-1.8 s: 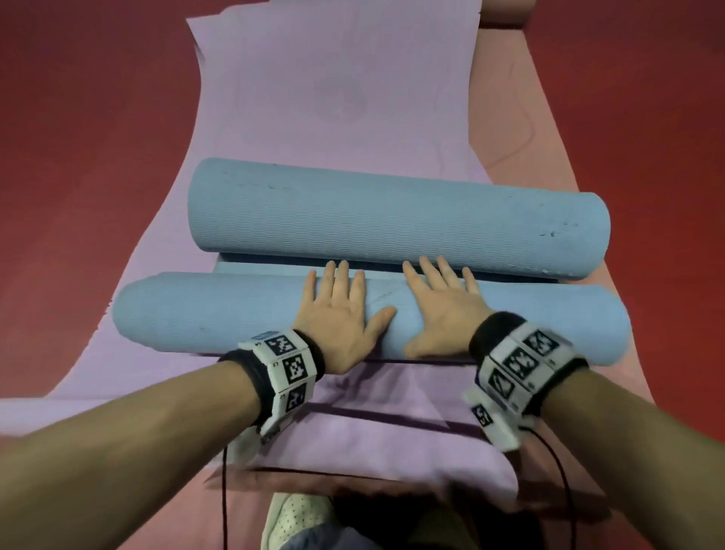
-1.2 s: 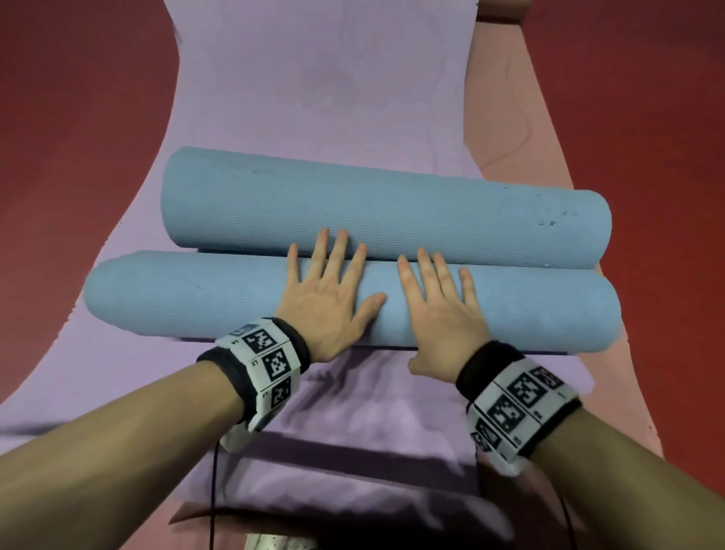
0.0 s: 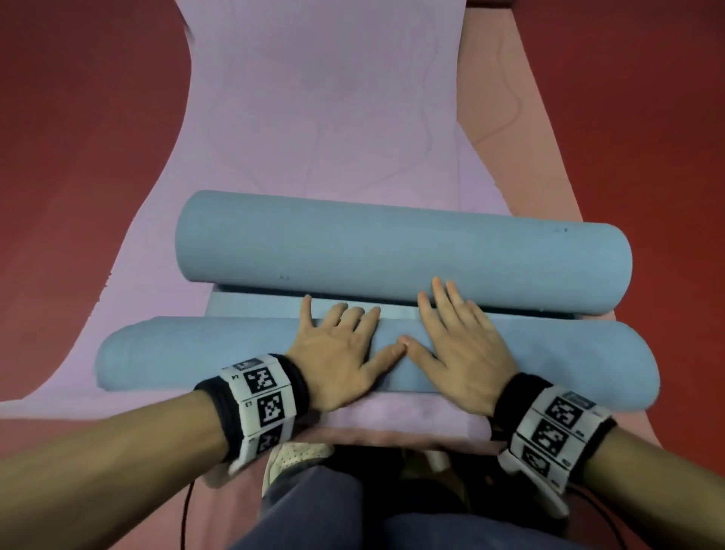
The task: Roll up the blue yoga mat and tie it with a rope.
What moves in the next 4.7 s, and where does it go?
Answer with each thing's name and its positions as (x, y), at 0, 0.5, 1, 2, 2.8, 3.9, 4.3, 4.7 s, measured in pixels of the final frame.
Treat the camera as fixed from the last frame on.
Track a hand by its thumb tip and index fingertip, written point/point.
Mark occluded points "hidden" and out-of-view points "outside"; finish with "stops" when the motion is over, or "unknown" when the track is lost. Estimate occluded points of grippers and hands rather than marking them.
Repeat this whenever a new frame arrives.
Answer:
blue yoga mat: (387, 308) (389, 285) (385, 268) (391, 297) (393, 306) (392, 279) (396, 289) (397, 328)
left hand: (399, 348)/(376, 303) (387, 296)/(367, 253) (381, 299)/(365, 259) (360, 377)/(379, 285) (386, 318)/(368, 267) (378, 303)/(366, 241) (353, 371)/(374, 275) (360, 413)/(376, 313)
right hand: (405, 333)/(421, 302) (401, 311)/(424, 269) (396, 273)/(423, 236) (430, 381)/(408, 291) (402, 320)/(417, 278) (399, 307)/(427, 248) (434, 372)/(417, 276) (428, 408)/(422, 316)

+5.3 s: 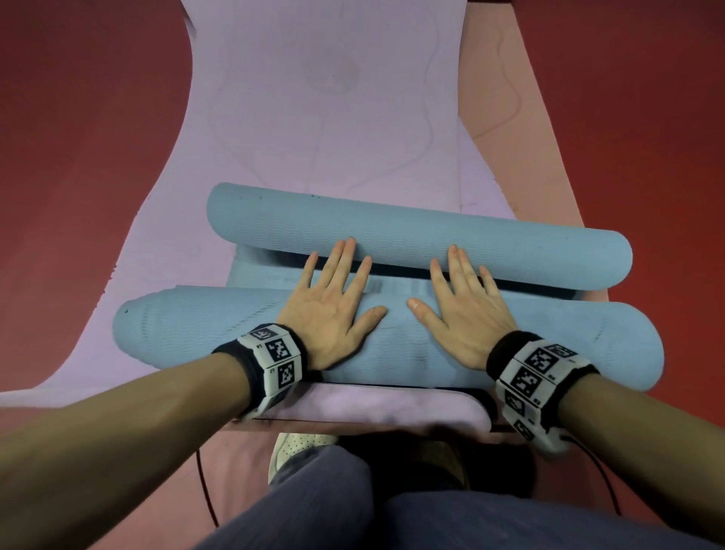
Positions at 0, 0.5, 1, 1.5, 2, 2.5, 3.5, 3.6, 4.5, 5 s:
blue yoga mat: (394, 301) (397, 289) (394, 278) (396, 290) (394, 328) (394, 305) (395, 285) (394, 281) (397, 282) (402, 348)
left hand: (383, 305)/(367, 255) (376, 272)/(360, 228) (391, 337)/(372, 246) (360, 367)/(373, 268) (371, 398)/(374, 295) (382, 310)/(373, 260) (379, 284)/(374, 240) (378, 271)/(371, 228) (357, 330)/(374, 242) (353, 394)/(376, 301)
right hand: (415, 300)/(435, 260) (404, 309)/(434, 260) (402, 282)/(426, 233) (418, 361)/(412, 268) (401, 392)/(410, 308) (399, 302)/(418, 256) (406, 270)/(425, 228) (409, 274)/(426, 231) (417, 333)/(415, 235) (435, 419)/(427, 314)

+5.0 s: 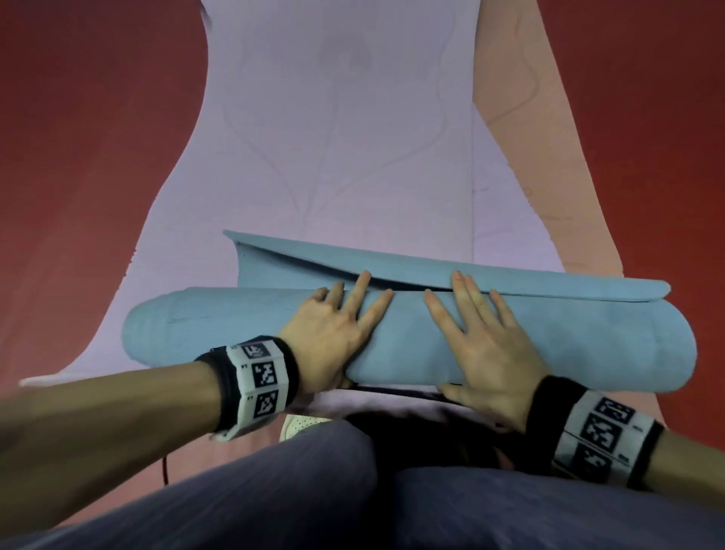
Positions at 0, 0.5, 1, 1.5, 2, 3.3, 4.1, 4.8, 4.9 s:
blue yoga mat: (408, 329) (402, 313) (404, 293) (400, 278) (400, 264) (414, 145) outside outside (381, 18)
left hand: (360, 373)/(383, 282) (374, 366)/(389, 259) (402, 292)/(387, 237) (400, 255)/(385, 206) (402, 311)/(388, 220) (384, 234)/(353, 98) (436, 152)/outside unknown
right hand: (440, 399)/(434, 297) (421, 302)/(428, 251) (415, 267)/(432, 222) (416, 263)/(431, 224) (412, 241)/(432, 203) (644, 58)/outside unknown

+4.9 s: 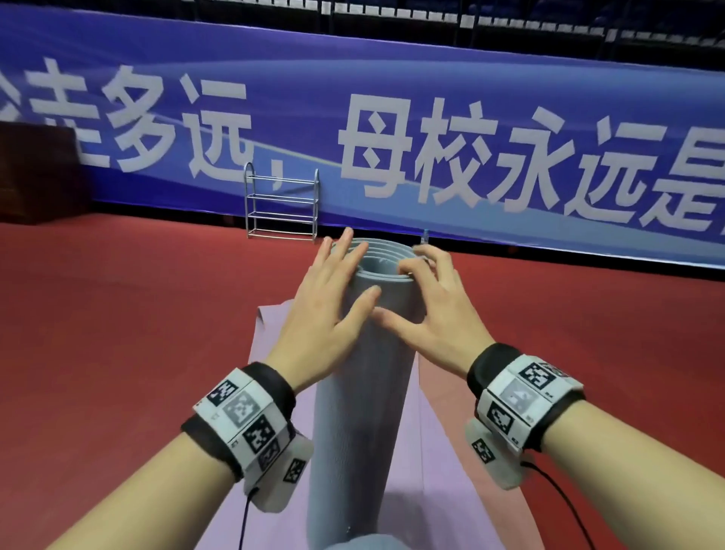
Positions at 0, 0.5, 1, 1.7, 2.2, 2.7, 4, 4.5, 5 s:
blue yoga mat: (362, 397) (354, 395) (335, 380) (33, 336) outside outside outside stops
left hand: (374, 288)/(365, 242) (355, 294)/(352, 272) (346, 394)/(279, 298) (52, 398)/outside outside outside outside outside outside
right hand: (375, 312)/(393, 277) (353, 331)/(367, 273) (324, 328)/(344, 272) outside/(13, 159) outside outside outside outside outside

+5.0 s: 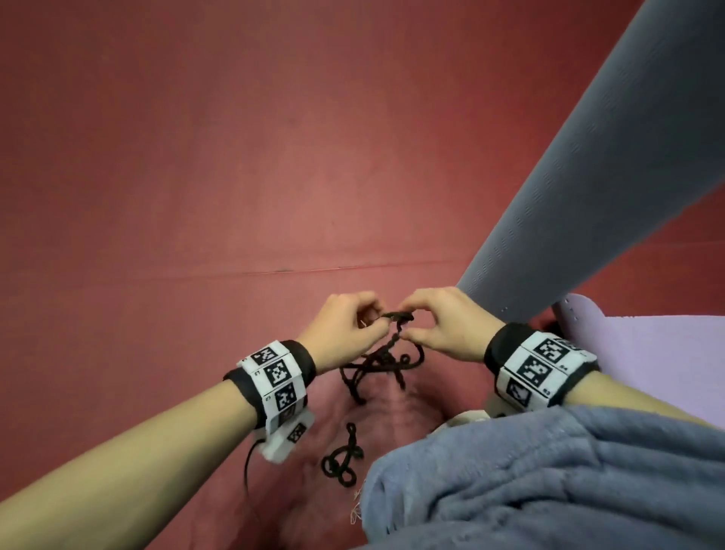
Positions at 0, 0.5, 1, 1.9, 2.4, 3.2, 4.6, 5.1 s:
blue yoga mat: (606, 181) (606, 181) (606, 181) (606, 181) (606, 181) (606, 181) (597, 95) (545, 85)
black rope loop: (394, 323) (674, 29) hidden outside outside outside (589, 151) (537, 133)
left hand: (385, 322)/(383, 328) (625, 35)/(631, 28) unknown
right hand: (399, 330)/(393, 319) (658, 86)/(638, 120) unknown

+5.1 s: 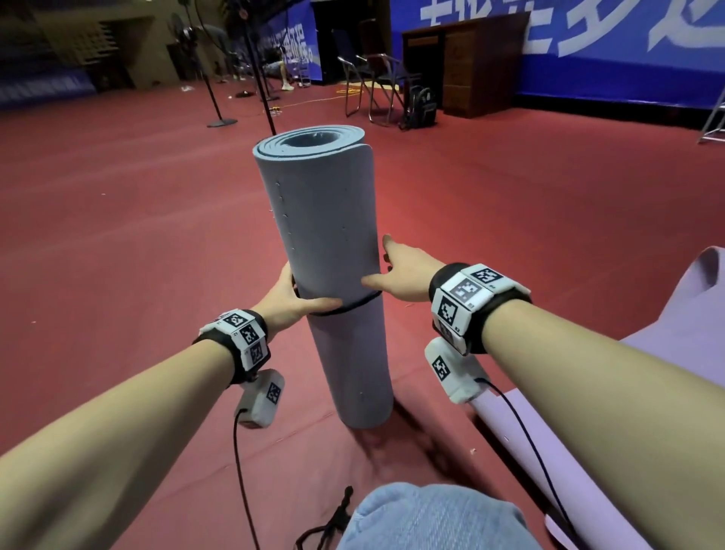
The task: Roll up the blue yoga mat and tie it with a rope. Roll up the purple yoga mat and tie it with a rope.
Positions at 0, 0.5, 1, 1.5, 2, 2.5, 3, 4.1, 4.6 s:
purple yoga mat: (617, 420) (617, 420) (617, 420) (617, 420) (617, 420) outside outside outside outside
left hand: (342, 305)/(314, 258) (332, 304)/(311, 256) (368, 353)/(348, 360) (605, 362)/(620, 302) outside outside outside outside outside
right hand: (367, 278)/(383, 252) (416, 290)/(423, 245) (454, 316)/(448, 264) outside outside outside outside outside outside

